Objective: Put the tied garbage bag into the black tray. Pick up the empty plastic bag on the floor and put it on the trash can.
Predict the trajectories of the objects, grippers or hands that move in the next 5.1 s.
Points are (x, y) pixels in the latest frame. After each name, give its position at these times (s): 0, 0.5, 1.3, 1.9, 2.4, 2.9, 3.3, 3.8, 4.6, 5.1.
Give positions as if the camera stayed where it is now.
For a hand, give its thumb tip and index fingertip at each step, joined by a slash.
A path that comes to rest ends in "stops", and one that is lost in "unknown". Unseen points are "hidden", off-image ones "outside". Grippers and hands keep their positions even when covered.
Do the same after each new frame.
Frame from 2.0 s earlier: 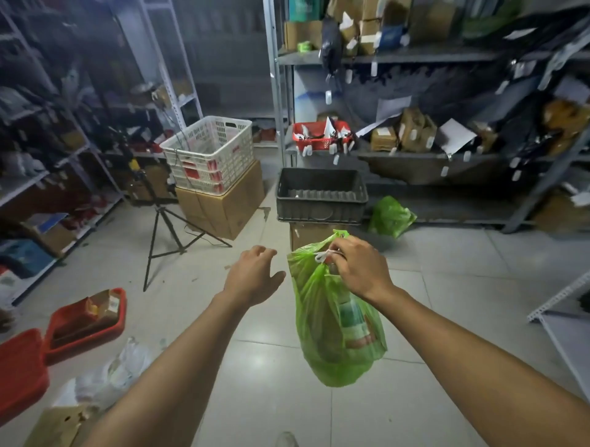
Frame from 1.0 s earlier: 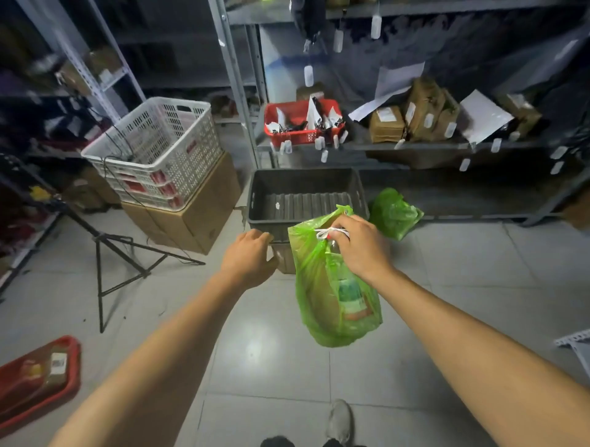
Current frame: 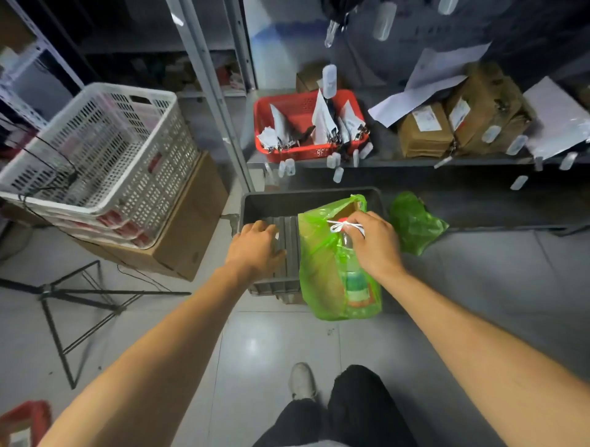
tied full green garbage bag: (337, 263) (320, 215) (287, 224) (278, 227) (278, 239) (283, 238) (297, 238) (317, 231) stops
left hand: (283, 251)/(275, 230) (284, 207)/(275, 197) (259, 212)/(250, 204) (254, 213)/(246, 206) (259, 224)/(251, 217) (262, 224)/(254, 215) (274, 221)/(266, 211) (292, 219)/(283, 208) (321, 207)/(314, 192) (370, 209)/(367, 190)
right hand: (345, 227)/(343, 229) (325, 176)/(323, 178) (291, 195)/(290, 198) (288, 204)/(285, 205) (281, 219)/(279, 221) (287, 218)/(287, 211) (306, 221)/(310, 214) (325, 221)/(332, 212) (362, 218)/(376, 205) (409, 231)/(429, 219)

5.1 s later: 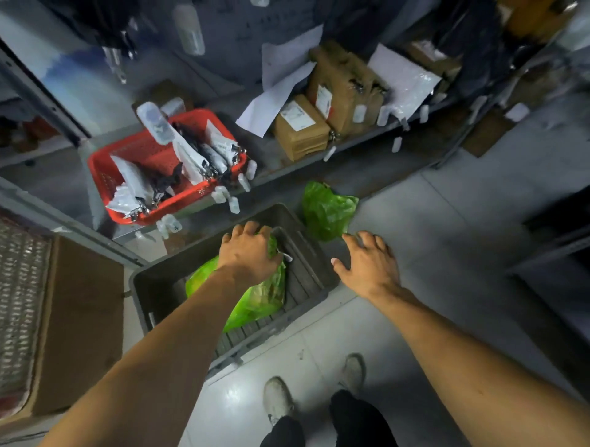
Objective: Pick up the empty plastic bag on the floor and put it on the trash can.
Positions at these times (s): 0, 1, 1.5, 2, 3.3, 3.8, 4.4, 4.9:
empty green plastic bag: (327, 211) (327, 211) (327, 211) (327, 211) (352, 205) (377, 183) (420, 176) (449, 233)
left hand: (282, 255)/(270, 231) (374, 206)/(361, 191) (373, 189)/(364, 178) (362, 209)/(356, 199) (353, 199)/(352, 200) (377, 177)/(374, 179) (439, 169)/(433, 170) (474, 218)/(469, 221)
right hand: (333, 259)/(346, 234) (414, 207)/(417, 192) (397, 194)/(400, 183) (379, 210)/(381, 201) (376, 212)/(377, 204) (403, 187)/(403, 175) (458, 160)/(445, 143) (467, 188)/(441, 169)

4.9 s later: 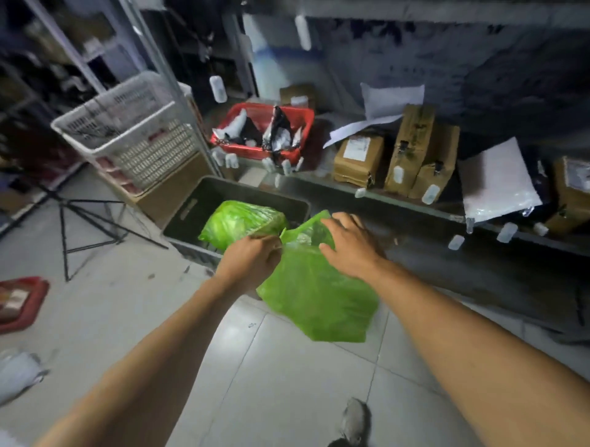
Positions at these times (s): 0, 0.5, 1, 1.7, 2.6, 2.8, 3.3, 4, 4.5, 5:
empty green plastic bag: (318, 286) (214, 337) (76, 405) outside outside outside outside outside outside outside
left hand: (278, 249)/(278, 251) (90, 328)/(97, 329) outside outside outside outside unknown
right hand: (320, 243)/(324, 219) (146, 298)/(150, 267) outside outside outside outside outside outside outside unknown

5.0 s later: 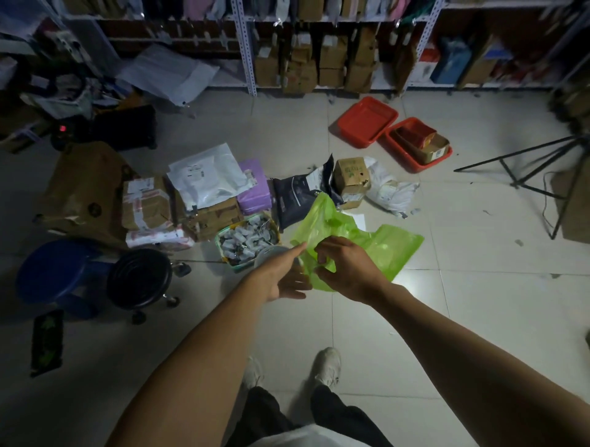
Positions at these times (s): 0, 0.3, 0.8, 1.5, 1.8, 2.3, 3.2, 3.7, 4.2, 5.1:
empty green plastic bag: (355, 241) (352, 252) (300, 242) (253, 254) (254, 251) (257, 254) (258, 265) (232, 260) (243, 249) (252, 245)
left hand: (311, 244)/(308, 272) (299, 245)/(302, 246) (265, 226)/(270, 226) (239, 196)/(242, 203) (237, 195)/(238, 203) (226, 187)/(230, 188) (216, 220)/(218, 233) (195, 222)/(202, 225) (208, 224)/(211, 229) (224, 227)/(228, 231)
right hand: (319, 270)/(323, 265) (316, 270)/(322, 262) (341, 245)/(345, 229) (298, 250)/(308, 230) (302, 243)/(307, 227) (319, 239)/(314, 242) (303, 225)/(298, 229) (274, 230)/(273, 236) (285, 230)/(282, 234) (286, 233)/(285, 236)

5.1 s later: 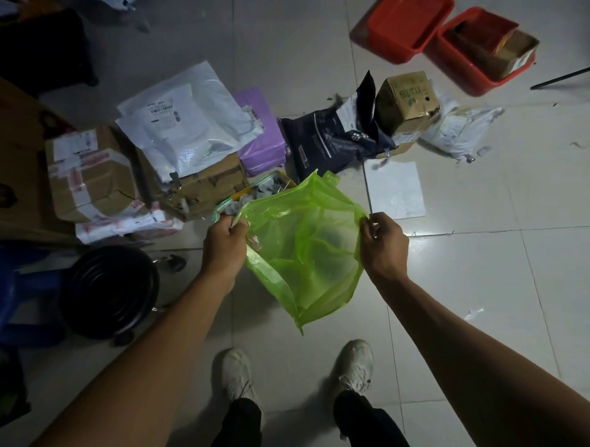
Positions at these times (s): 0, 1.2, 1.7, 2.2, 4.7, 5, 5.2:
empty green plastic bag: (302, 249) (312, 245) (317, 247) (316, 250) (302, 261) (304, 258) (306, 258)
left hand: (243, 220)/(251, 226) (277, 216)/(279, 219) (282, 220)/(278, 218) (275, 222)/(275, 225) (274, 231)/(272, 238) (278, 233)/(274, 241) (284, 237)/(279, 240)
right hand: (367, 220)/(362, 225) (353, 229)/(355, 223) (354, 229)/(362, 220) (314, 254)/(315, 258) unknown

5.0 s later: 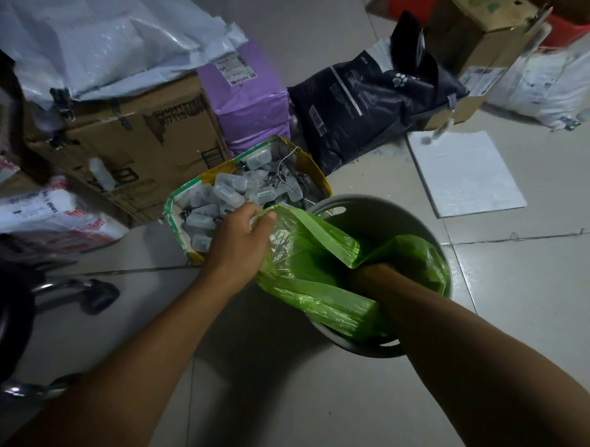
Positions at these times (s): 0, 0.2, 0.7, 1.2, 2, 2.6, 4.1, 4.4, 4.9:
empty green plastic bag: (330, 274) (336, 273) (360, 276) (366, 272) (365, 261) (376, 269) (398, 276) (399, 279) (396, 281)
left hand: (273, 208)/(265, 229) (286, 214)/(276, 224) (323, 261)/(324, 244) (343, 318)/(320, 219) (339, 262)/(309, 205) (346, 283)/(330, 212) (357, 292)/(339, 229) (354, 303)/(335, 226) (363, 332)/(349, 254)
right hand: (348, 277)/(351, 269) (354, 288)/(353, 277) (368, 254)/(365, 248) (397, 222)/(400, 201) (396, 186)/(395, 185) (417, 218)/(408, 203) (451, 333)/(460, 342) (458, 373)/(464, 371) (427, 348)/(439, 336)

